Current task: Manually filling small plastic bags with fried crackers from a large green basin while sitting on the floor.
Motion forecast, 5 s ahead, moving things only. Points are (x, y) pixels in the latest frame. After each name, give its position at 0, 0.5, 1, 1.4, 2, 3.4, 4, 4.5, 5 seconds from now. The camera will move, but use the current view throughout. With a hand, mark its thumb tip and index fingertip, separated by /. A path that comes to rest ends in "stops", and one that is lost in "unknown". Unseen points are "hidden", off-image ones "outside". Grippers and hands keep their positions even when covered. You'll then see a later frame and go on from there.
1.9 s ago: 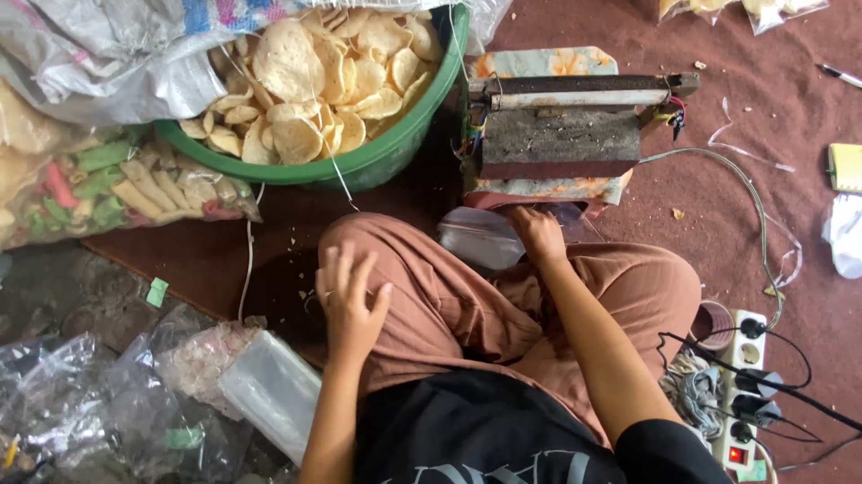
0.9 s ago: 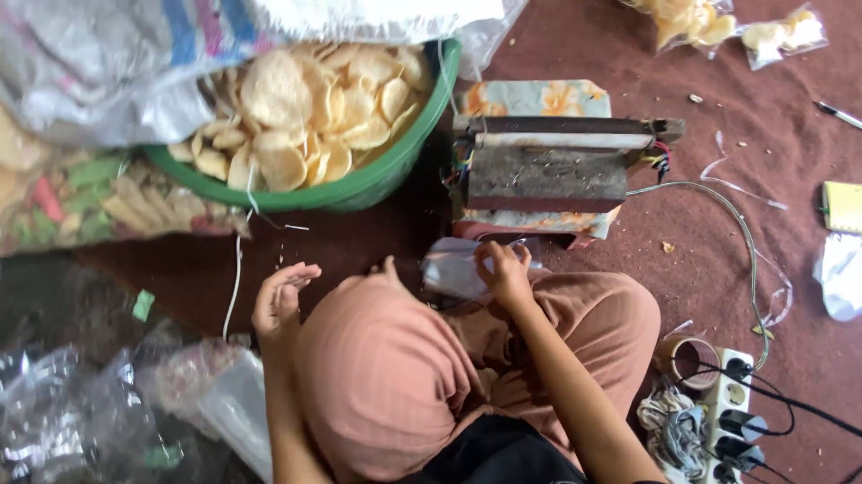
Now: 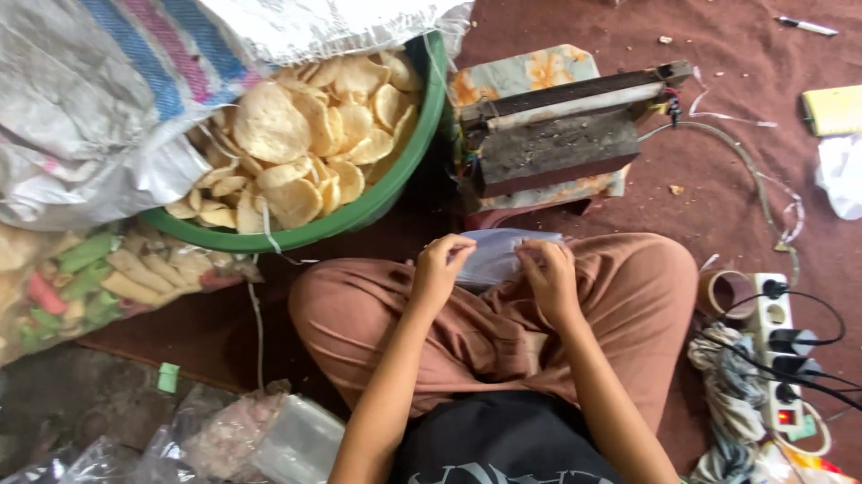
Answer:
stack of small clear plastic bags: (493, 255) (493, 253) (493, 253) (493, 253) (487, 266) (468, 267) stops
small clear plastic bag: hidden hidden hidden hidden hidden (474, 244) (464, 262) (454, 278) (316, 332)
left hand: (474, 252)/(474, 245) (475, 248)/(446, 216) (475, 214)/(461, 190) (479, 205)/(461, 180) (464, 253)/(465, 249) (492, 283)/(470, 248) (401, 267)/(411, 250) (451, 279)/(433, 301) (265, 343)/(279, 334)
right hand: (519, 256)/(519, 251) (567, 186)/(564, 187) (555, 189)/(565, 193) (554, 187)/(567, 195) (493, 273)/(500, 239) (504, 258)/(485, 244) (557, 222)/(554, 209) (444, 310)/(441, 270) (295, 148)/(256, 122)

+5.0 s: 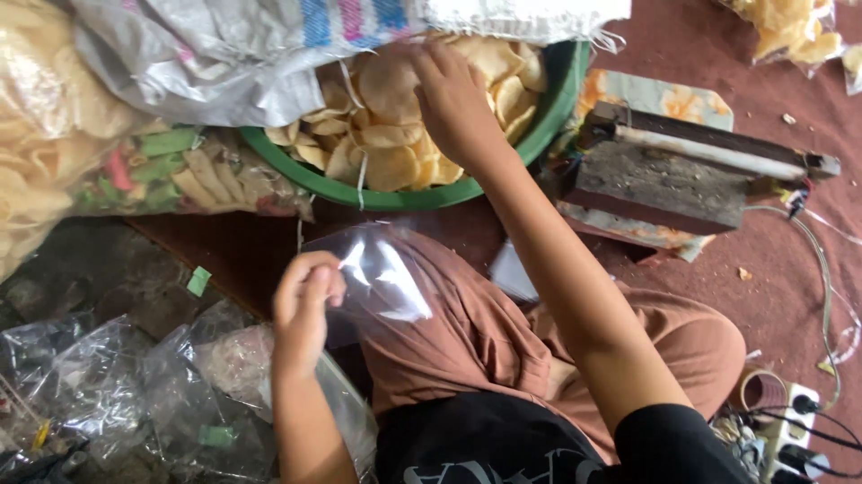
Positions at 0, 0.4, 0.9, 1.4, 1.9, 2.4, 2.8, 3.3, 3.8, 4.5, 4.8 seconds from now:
small clear plastic bag: (374, 280) (283, 255) (363, 195) (381, 197) (386, 177) (448, 218) (460, 228) (464, 231) (446, 235) (448, 215) (467, 211)
round fried cracker: hidden (431, 108) (475, 167) (410, 177) (382, 183) (436, 228) (448, 240) (456, 237) hidden hidden hidden
round fried cracker: hidden hidden hidden hidden hidden (482, 103) (480, 182) (492, 195) (444, 234) (445, 217) (463, 218)
small curled fried cracker: hidden hidden hidden hidden hidden hidden hidden hidden hidden (472, 141) (496, 149)
left hand: (324, 273)/(339, 269) (268, 266)/(251, 242) (441, 168)/(433, 125) (416, 201)/(388, 143) (343, 230)/(342, 206) (413, 266)/(406, 237) (420, 259)/(413, 238) (430, 257)/(425, 237) (442, 269)/(434, 243) (446, 251)/(434, 215) (456, 251)/(449, 214)
right hand: (423, 93)/(400, 52) (459, 110)/(461, 90) (498, 196)/(521, 193) (431, 219)/(440, 192) (471, 124)/(461, 98) (508, 95)/(525, 44) (495, 161)/(492, 155) (496, 174)/(491, 165) (439, 197)/(436, 190) (489, 147)/(492, 117) (511, 131)/(519, 121)

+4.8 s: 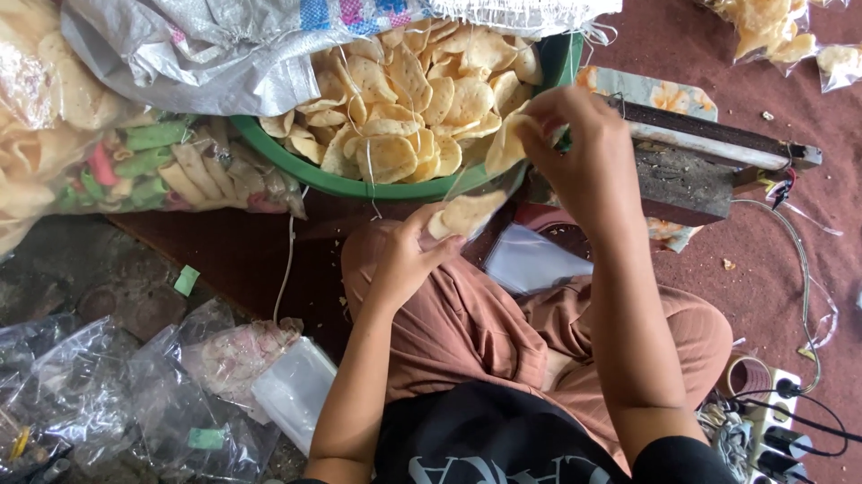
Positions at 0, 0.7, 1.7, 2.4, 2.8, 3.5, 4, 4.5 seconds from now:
small clear plastic bag: (471, 207) (450, 212) (475, 213) (454, 208) (444, 213) (481, 244) (475, 220) (475, 194)
round fried cracker: (467, 214) (447, 223) (472, 222) (451, 241) (439, 243) (457, 267) (461, 243) hidden
small curled fried cracker: (506, 144) (452, 185) hidden hidden hidden hidden hidden hidden
round fried cracker: hidden (475, 128) (478, 175) (447, 203) (439, 201) (475, 232) (479, 208) hidden
large oval fried cracker: hidden hidden hidden hidden (487, 80) (521, 102) (512, 167) (517, 173)
left hand: (461, 247)/(453, 209) (446, 252)/(437, 217) (462, 252)/(457, 193) (445, 260)/(435, 213) (434, 264)/(432, 209) (451, 291)/(473, 227) (465, 261)/(452, 210) (448, 230)/(443, 185)
right hand: (521, 126)/(530, 116) (496, 116)/(502, 76) (505, 187)/(505, 173) (503, 79)/(511, 68) (511, 69)/(521, 51) (561, 67)/(551, 49) (528, 131)/(521, 117) (564, 175)/(560, 139)

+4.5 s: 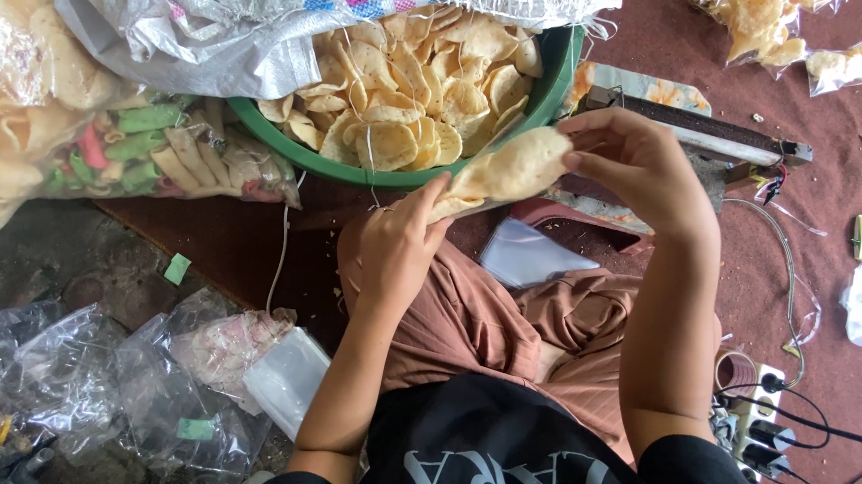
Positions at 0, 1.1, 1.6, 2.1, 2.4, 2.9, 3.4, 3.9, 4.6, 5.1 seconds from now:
small clear plastic bag: (478, 186) (427, 208) (427, 208) (447, 220) (426, 232) (436, 225) (457, 215) (455, 227) (401, 226) (402, 231)
round fried cracker: hidden (418, 237) (416, 234) (432, 243) (413, 256) (422, 246) (449, 236) (448, 250) hidden hidden
round fried cracker: hidden (427, 204) (425, 201) (445, 215) (424, 225) (434, 216) hidden hidden hidden hidden
oval fried cracker: hidden hidden hidden hidden (452, 115) (463, 151) (467, 189) (456, 204) (381, 214) (384, 215)
left hand: (450, 222)/(447, 176) (423, 251)/(400, 205) (421, 246)/(399, 202) (433, 261)/(415, 212) (413, 273)/(399, 222) (423, 263)/(407, 216) (457, 251)/(441, 203) (463, 257)/(440, 200) (403, 264)/(382, 195) (401, 254)/(387, 204)
right hand: (569, 167)/(566, 131) (466, 84)/(458, 69) (506, 72)/(502, 40) (479, 104)/(465, 89) (474, 126)/(465, 112) (492, 132)/(482, 125) (487, 158)/(481, 155) (456, 170)/(463, 169) (495, 122)/(494, 107) (499, 104)/(499, 97)

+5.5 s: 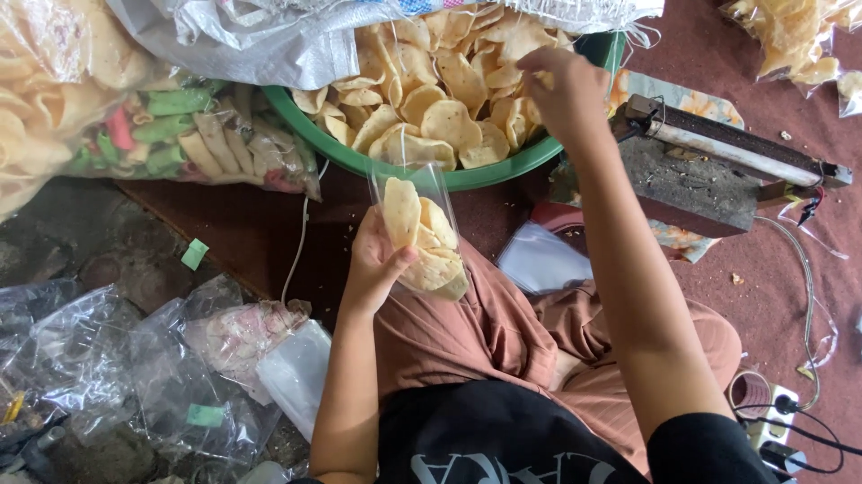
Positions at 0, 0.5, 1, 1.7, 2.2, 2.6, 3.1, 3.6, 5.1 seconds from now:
small clear plastic bag: (420, 229) (423, 234) (492, 249) (580, 220) (577, 251) (609, 261) (611, 286) (625, 291) (734, 250)
oval fried cracker: (400, 211) (405, 211) (486, 233) hidden hidden hidden hidden hidden hidden
round fried cracker: hidden (509, 85) (544, 191) (584, 214) (582, 232) (625, 233) hidden hidden hidden
left hand: (415, 253)/(405, 204) (416, 250)/(410, 205) (494, 278)/(490, 215) (545, 236)/(551, 190) (580, 278)/(575, 215) (631, 263)/(627, 224) (639, 238)/(635, 232) (672, 263)/(670, 223) (647, 308)/(652, 251)
right hand: (525, 78)/(519, 64) (511, 97)/(520, 68) (581, 180)/(559, 184) (623, 231)/(633, 219) (665, 216)/(629, 218) (665, 203)/(669, 210) (647, 246)/(672, 261) (675, 233)/(689, 260) (836, 238)/outside

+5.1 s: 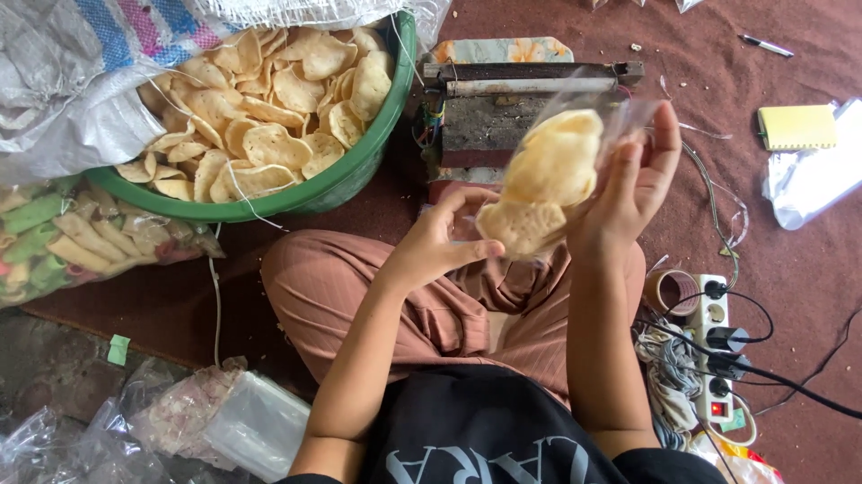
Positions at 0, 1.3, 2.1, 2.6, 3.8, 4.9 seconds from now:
small clear plastic bag: (555, 172) (479, 189) (506, 218) (492, 225) (486, 197) (514, 200)
left hand: (505, 255)/(500, 198) (480, 180)/(481, 157) (521, 244)/(502, 166) (497, 252)/(489, 177) (491, 222)/(479, 164) (466, 194)/(479, 133)
right hand: (624, 129)/(664, 98) (521, 194)/(525, 168) (548, 198)/(561, 141) (528, 211)/(521, 183) (516, 203)/(518, 177) (564, 171)/(568, 170)

